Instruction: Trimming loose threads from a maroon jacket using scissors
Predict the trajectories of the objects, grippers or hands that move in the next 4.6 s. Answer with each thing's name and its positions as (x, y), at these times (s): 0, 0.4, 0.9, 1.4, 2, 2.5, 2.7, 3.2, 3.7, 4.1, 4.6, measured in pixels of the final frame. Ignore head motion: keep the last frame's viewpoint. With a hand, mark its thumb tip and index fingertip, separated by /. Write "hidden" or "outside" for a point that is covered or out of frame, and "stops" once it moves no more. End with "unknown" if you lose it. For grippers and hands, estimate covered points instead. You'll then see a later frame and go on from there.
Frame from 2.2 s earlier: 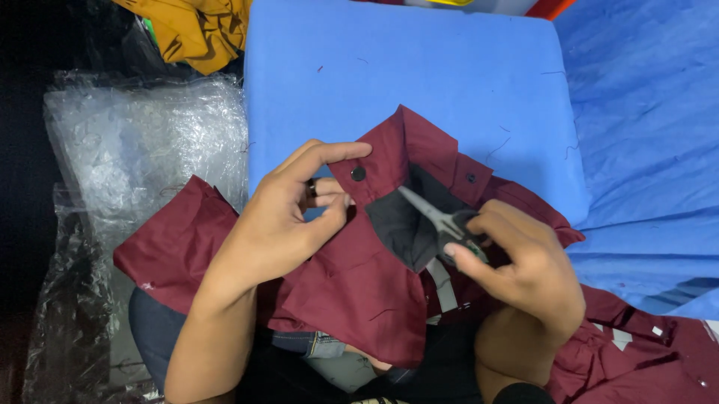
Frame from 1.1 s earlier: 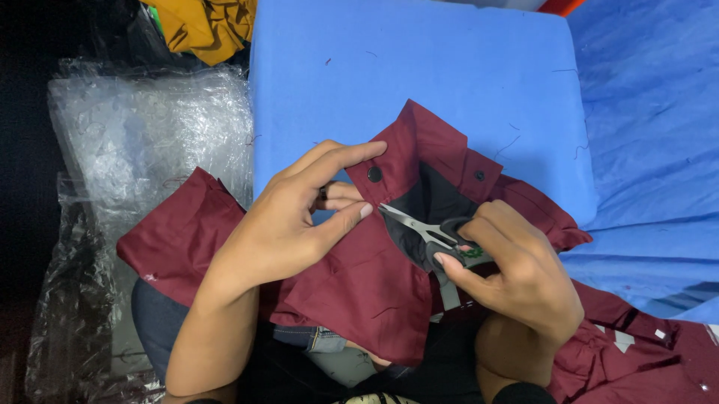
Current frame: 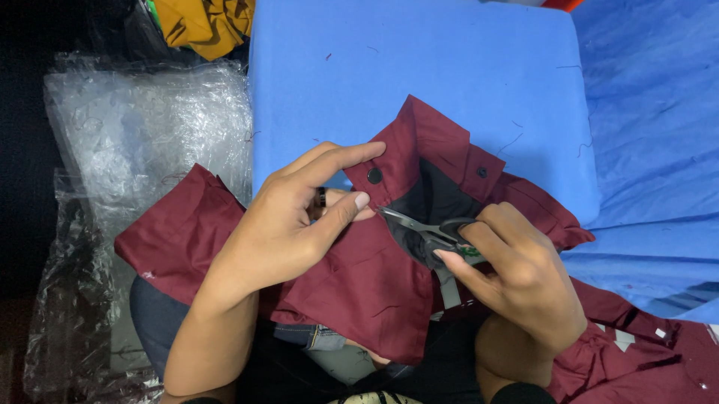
black-handled scissors: (433, 232) (434, 231) (435, 239) (431, 236) (430, 245) (431, 234) (432, 234) (423, 252) (548, 172) (575, 140) (556, 154)
left hand: (362, 195)/(383, 150) (363, 197)/(385, 151) (363, 197)/(384, 152) (366, 201)/(387, 155) (364, 197)/(383, 151) (364, 199)/(385, 153) (363, 197)/(384, 152) (362, 198)/(380, 153) (352, 198)/(348, 142) (315, 208)/(308, 208) (325, 185)/(316, 206)
right hand: (441, 251)/(468, 243) (446, 250)/(472, 250) (445, 256)/(473, 248) (439, 251)/(470, 249) (442, 261)/(469, 253) (440, 252)/(467, 246) (444, 251)/(468, 247) (438, 265)/(460, 261) (532, 203)/(508, 228) (523, 169)/(554, 173) (492, 172)/(547, 188)

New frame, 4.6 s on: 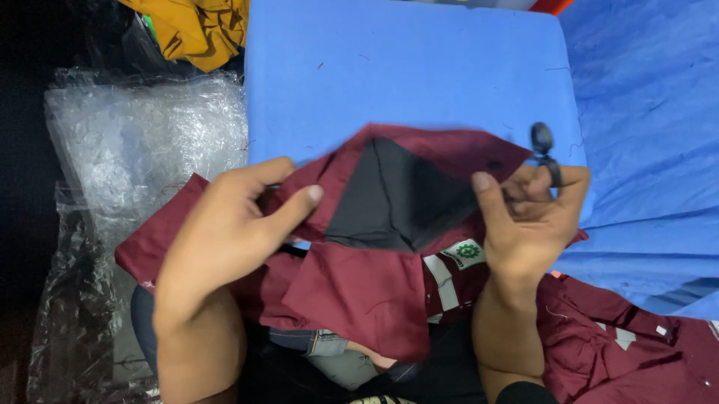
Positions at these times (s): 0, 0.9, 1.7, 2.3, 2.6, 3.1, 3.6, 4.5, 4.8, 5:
maroon jacket with black lining: (371, 258) (372, 271) (370, 276) (366, 274) (370, 272) (371, 277) (371, 275) (369, 281) stops
black-handled scissors: (545, 155) (510, 175) (518, 163) (445, 188) (446, 174) (437, 175) (428, 182) stops
left hand: (319, 191)/(310, 212) (341, 179)/(321, 203) (327, 232)/(337, 258) (361, 207)/(353, 224) (363, 193)/(334, 218) (377, 231)/(393, 220) (354, 190)/(351, 208) (378, 223)/(386, 219) (385, 229)/(380, 237) (386, 238)/(359, 248)
right hand: (483, 174)/(537, 188) (469, 210)/(519, 212) (469, 182)/(511, 197) (399, 230)/(443, 220) (407, 216)/(445, 210) (413, 215)/(445, 206) (403, 248)/(434, 210) (412, 237)/(430, 205) (404, 243)/(440, 211) (405, 235)/(436, 208)

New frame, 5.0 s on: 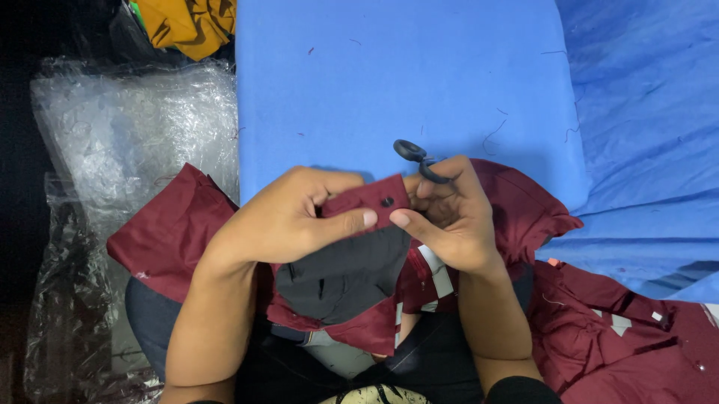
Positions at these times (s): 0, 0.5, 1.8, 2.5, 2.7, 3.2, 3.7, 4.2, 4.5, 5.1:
maroon jacket with black lining: (362, 265) (365, 266) (363, 251) (373, 226) (373, 226) (368, 228) stops
black-handled scissors: (424, 160) (465, 161) (526, 157) (494, 164) (489, 168) (481, 158) (470, 154) (461, 156) (462, 155) (446, 170)
left hand: (378, 218)/(351, 228) (370, 235)/(322, 237) (341, 143)/(297, 186) (369, 184)/(329, 64) (356, 189)/(325, 66) (332, 179)/(346, 98) (324, 138)/(314, 163) (349, 155)/(345, 172) (347, 152)/(342, 167) (350, 142)/(352, 155)
right hand: (399, 217)/(430, 190) (426, 193)/(472, 191) (457, 171)/(507, 185) (407, 181)/(450, 192) (427, 175)/(428, 187) (427, 174)/(455, 182) (423, 175)/(449, 181) (413, 183)/(443, 186) (416, 181)/(443, 182) (366, 199)/(411, 196)

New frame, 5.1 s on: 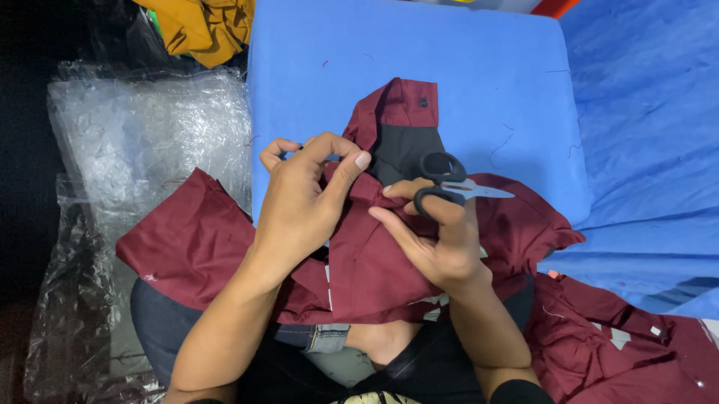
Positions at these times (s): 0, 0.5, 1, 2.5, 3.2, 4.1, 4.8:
black-handled scissors: (455, 186) (441, 167) (443, 161) (442, 178) (450, 171) (447, 169) (454, 179)
left hand: (363, 156)/(364, 169) (365, 154)/(370, 155) (367, 163)/(371, 166) (355, 181)/(352, 198) (376, 194)/(382, 191) (378, 192)/(383, 199) (379, 183)/(379, 176)
right hand: (375, 211)/(421, 211) (385, 194)/(407, 189) (392, 196)/(423, 198) (392, 208)/(432, 210) (401, 200)/(437, 202) (396, 204)/(428, 198) (423, 223)/(420, 225)

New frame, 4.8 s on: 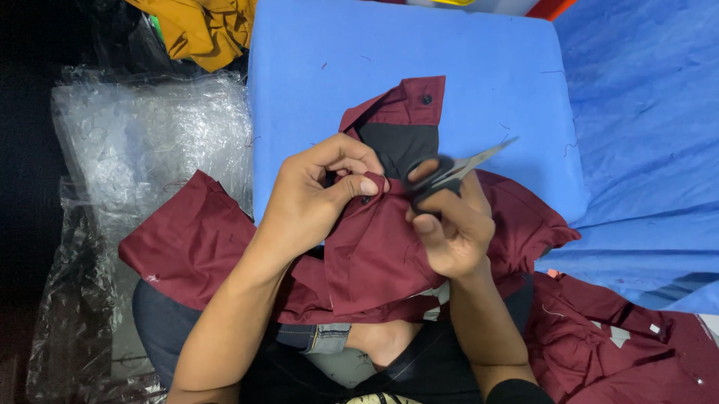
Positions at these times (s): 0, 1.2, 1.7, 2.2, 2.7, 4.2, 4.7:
black-handled scissors: (452, 176) (427, 191) (437, 194) (430, 197) stops
right hand: (421, 219)/(419, 222) (424, 212)/(441, 202) (440, 212)/(461, 195) (440, 214)/(459, 197) stops

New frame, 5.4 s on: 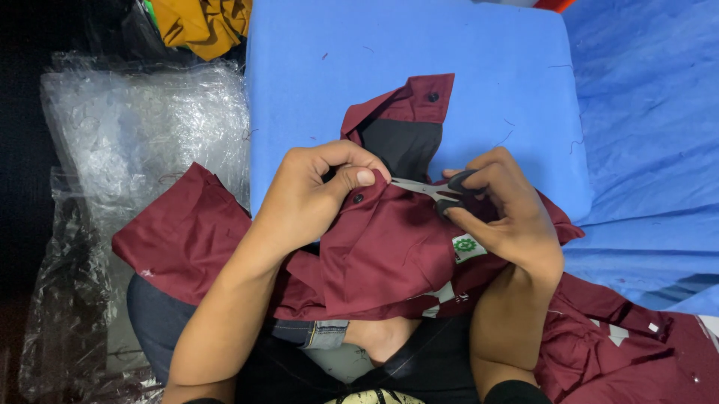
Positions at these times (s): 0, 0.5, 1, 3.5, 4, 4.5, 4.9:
maroon jacket with black lining: (376, 242) (376, 244) (376, 245) (360, 244) (363, 241) (418, 176) (410, 207)
black-handled scissors: (436, 191) (431, 197) (433, 198) (470, 124) (565, 104) (510, 39) outside
right hand: (448, 208)/(467, 193) (445, 212)/(460, 193) (444, 208)/(455, 196) (463, 148)/(482, 150) (542, 134)/(548, 185) outside (457, 21)/(486, 49)

